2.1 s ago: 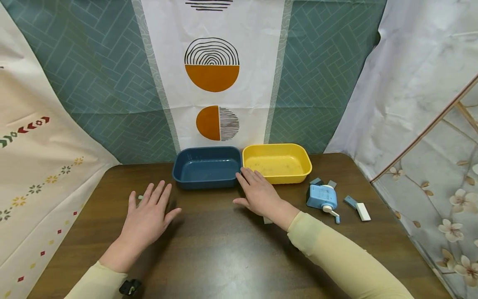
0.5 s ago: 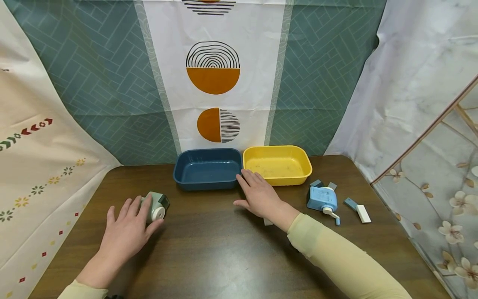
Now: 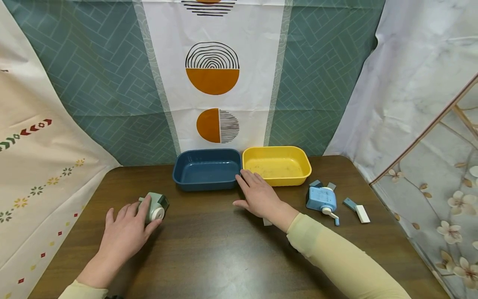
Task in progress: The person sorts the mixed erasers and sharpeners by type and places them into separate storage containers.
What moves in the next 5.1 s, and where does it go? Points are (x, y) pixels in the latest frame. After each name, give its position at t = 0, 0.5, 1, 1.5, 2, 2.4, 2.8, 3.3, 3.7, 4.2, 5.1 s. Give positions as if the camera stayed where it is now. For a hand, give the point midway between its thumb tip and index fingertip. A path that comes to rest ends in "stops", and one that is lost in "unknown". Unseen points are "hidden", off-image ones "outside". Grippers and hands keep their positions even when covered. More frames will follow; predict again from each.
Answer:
green pencil sharpener: (153, 207) (153, 207) (153, 206) (153, 206) (154, 202) (159, 194) (164, 186) (174, 175) (181, 168) (188, 165) (194, 165)
left hand: (152, 209) (152, 208) (153, 206) (152, 206) (152, 201) (156, 194) (161, 186) (171, 175) (178, 168) (186, 164) (192, 165)

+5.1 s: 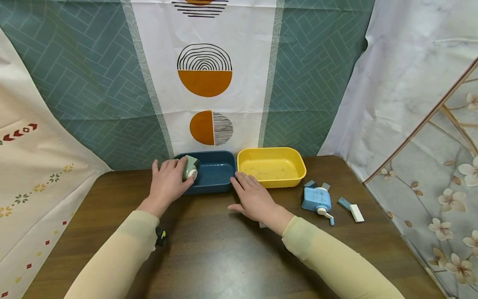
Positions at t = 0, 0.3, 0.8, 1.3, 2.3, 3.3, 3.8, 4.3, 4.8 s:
left hand: (186, 168) (187, 168) (186, 168) (187, 169) (181, 174) (178, 177) unknown

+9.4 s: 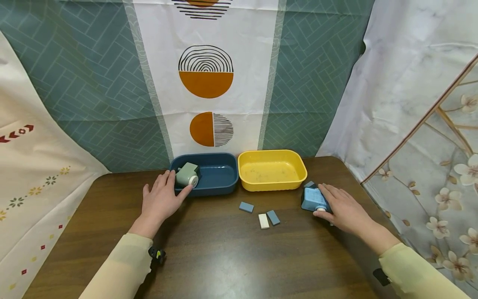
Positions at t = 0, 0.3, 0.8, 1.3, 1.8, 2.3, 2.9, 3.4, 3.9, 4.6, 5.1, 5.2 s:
blue crank pencil sharpener: (314, 199) (315, 200) (315, 200) (313, 199) (308, 198) (300, 194) (285, 188) (276, 184) (265, 181) (249, 175) (235, 170) (233, 169)
right hand: (314, 200) (315, 200) (314, 200) (313, 198) (309, 197) (302, 193) (288, 186) (277, 182) (266, 178) (249, 174) (236, 168) (234, 168)

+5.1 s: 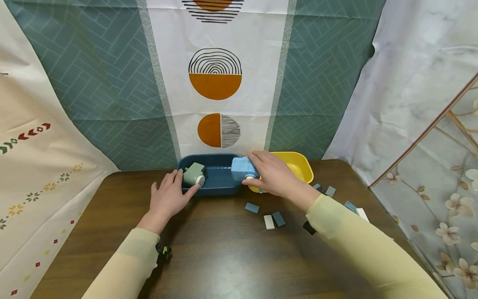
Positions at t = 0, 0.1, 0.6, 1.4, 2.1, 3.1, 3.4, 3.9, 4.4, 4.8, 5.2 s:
blue crank pencil sharpener: (244, 169) (242, 168) (232, 166) (222, 165) (216, 165) (217, 172) stops
right hand: (243, 169) (241, 168) (231, 166) (220, 164) (214, 165) (215, 171) (215, 172) (214, 169) (215, 170) (220, 170) (223, 172)

